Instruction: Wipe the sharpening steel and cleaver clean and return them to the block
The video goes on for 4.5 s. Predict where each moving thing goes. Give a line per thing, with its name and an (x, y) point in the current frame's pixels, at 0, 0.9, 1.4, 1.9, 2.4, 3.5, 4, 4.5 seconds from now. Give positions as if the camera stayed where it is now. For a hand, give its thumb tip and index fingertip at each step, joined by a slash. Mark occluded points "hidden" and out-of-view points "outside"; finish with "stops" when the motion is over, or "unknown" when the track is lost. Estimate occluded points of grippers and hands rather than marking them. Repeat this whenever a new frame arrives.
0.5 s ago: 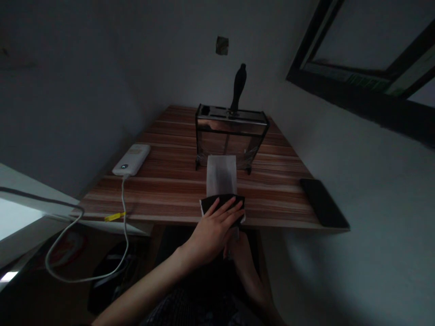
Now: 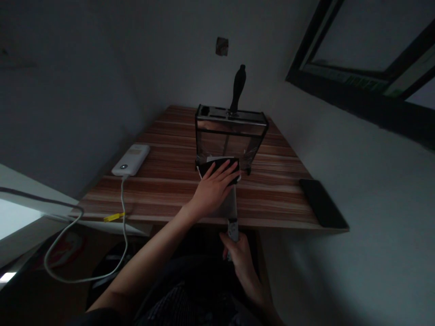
steel cleaver: (228, 204) (223, 167) (223, 167) (223, 166) (223, 166) (230, 205) (222, 183) hidden
black and white wiping cloth: (219, 169) (221, 185) (224, 215) (224, 210) (224, 184) (222, 180) (224, 208) (225, 210)
left hand: (231, 185)/(242, 173) (232, 203)/(243, 190) (236, 237)/(248, 222) (234, 231)/(247, 217) (236, 203)/(247, 190) (233, 198)/(245, 185) (235, 229)/(247, 214) (236, 230)/(248, 215)

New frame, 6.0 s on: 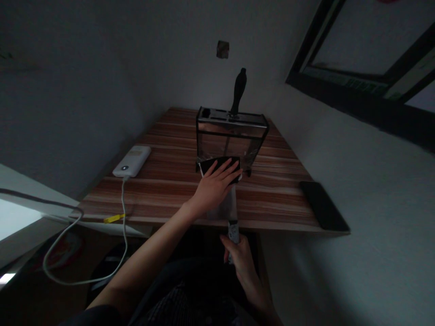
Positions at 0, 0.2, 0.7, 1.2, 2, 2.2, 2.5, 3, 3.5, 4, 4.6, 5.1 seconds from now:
steel cleaver: (227, 205) (229, 208) (219, 187) (221, 193) (225, 204) (223, 200) (220, 195) (217, 192) (219, 193) (217, 190) (210, 194) (216, 189)
black and white wiping cloth: (220, 168) (220, 181) (224, 217) (223, 211) (217, 171) (216, 165) (207, 162) (174, 176) (177, 207) (205, 221) (202, 225) (206, 215)
left hand: (233, 184)/(243, 171) (232, 199)/(243, 186) (231, 239)/(246, 225) (232, 232)/(246, 219) (230, 187)/(240, 175) (228, 179)/(238, 168) (219, 168)/(227, 157) (165, 171)/(168, 164) (165, 205)/(168, 198) (193, 210)/(196, 203) (197, 205)/(200, 200) (203, 196)/(205, 192)

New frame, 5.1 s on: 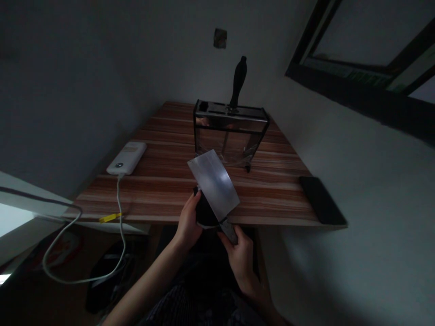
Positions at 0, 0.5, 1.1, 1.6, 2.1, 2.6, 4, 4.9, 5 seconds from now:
steel cleaver: (215, 186) (218, 186) (218, 184) (217, 184) (217, 183) (216, 181) (230, 197) stops
black and white wiping cloth: (205, 212) (207, 210) (202, 204) (203, 203) (174, 191) (226, 216) (212, 173) (208, 159) (212, 164)
left hand: (202, 193)/(204, 189) (204, 191)/(206, 187) (210, 193)/(207, 188) (209, 190)/(208, 183) (184, 204)/(181, 187) (224, 232)/(244, 218) (224, 189)/(234, 169) (223, 174)/(231, 154) (224, 180)/(233, 161)
right hand: (219, 232)/(224, 232) (219, 232)/(220, 237) (216, 232)/(218, 235) (217, 231)/(217, 240) (217, 230)/(217, 240) (223, 236)/(217, 230) (217, 230)/(218, 239) stops

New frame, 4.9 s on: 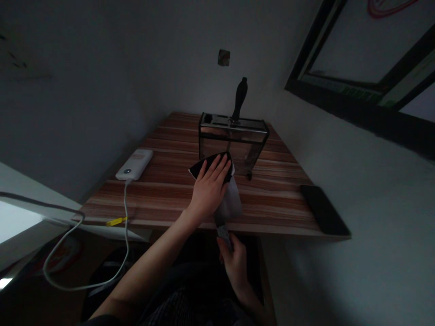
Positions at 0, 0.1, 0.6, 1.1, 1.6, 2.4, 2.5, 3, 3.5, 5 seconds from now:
steel cleaver: (229, 201) (231, 202) (219, 180) (221, 186) (220, 184) (230, 201) (227, 198) (230, 202) (219, 182) (218, 176)
black and white wiping cloth: (211, 167) (215, 172) (224, 206) (229, 221) (228, 215) (213, 169) (210, 164) (214, 168) (225, 208) (224, 199)
left hand: (225, 182)/(233, 163) (226, 187)/(235, 169) (236, 224)/(245, 207) (237, 242)/(249, 225) (242, 234)/(250, 214) (225, 183)/(234, 166) (224, 177)/(232, 160) (226, 184)/(236, 167) (235, 227)/(247, 211) (235, 218)/(246, 202)

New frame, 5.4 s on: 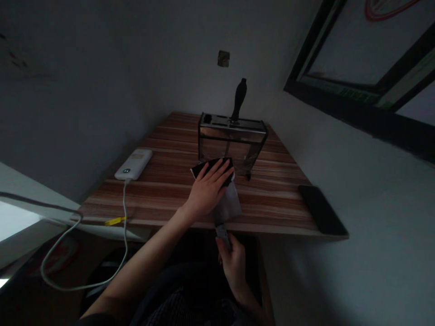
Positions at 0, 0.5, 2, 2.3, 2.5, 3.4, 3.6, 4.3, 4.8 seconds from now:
steel cleaver: (228, 202) (226, 199) (219, 187) (218, 184) (217, 181) (216, 172) (215, 166) (226, 199) (218, 173)
black and white wiping cloth: (213, 170) (209, 164) (227, 220) (225, 213) (225, 207) (221, 195) (218, 183) (210, 162) (221, 194)
left hand: (225, 186)/(234, 170) (224, 178)/(231, 161) (240, 240)/(249, 223) (241, 232)/(249, 214) (238, 225)/(248, 208) (235, 212)/(246, 195) (231, 199)/(242, 182) (224, 177)/(231, 159) (232, 211)/(243, 194)

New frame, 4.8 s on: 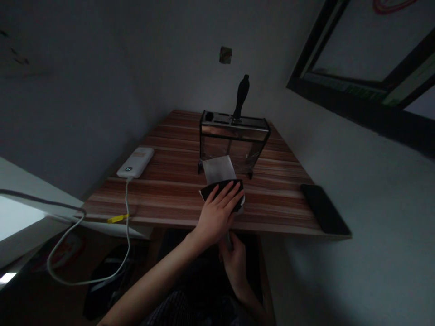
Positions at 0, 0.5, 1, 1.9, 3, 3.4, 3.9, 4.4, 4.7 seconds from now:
steel cleaver: (220, 171) (222, 184) (220, 183) (228, 199) (220, 173) (222, 182) (222, 184) (221, 176) (218, 166)
black and white wiping cloth: (222, 193) (229, 217) (225, 210) (212, 168) (221, 197) (225, 211) (226, 217) (222, 200) (218, 185)
left hand: (233, 209)/(244, 192) (239, 233)/(249, 220) (237, 228)/(247, 212) (225, 181)/(233, 165) (233, 213)/(243, 196) (235, 228)/(246, 212) (233, 235)/(247, 219) (232, 217)/(245, 201) (228, 200)/(240, 184)

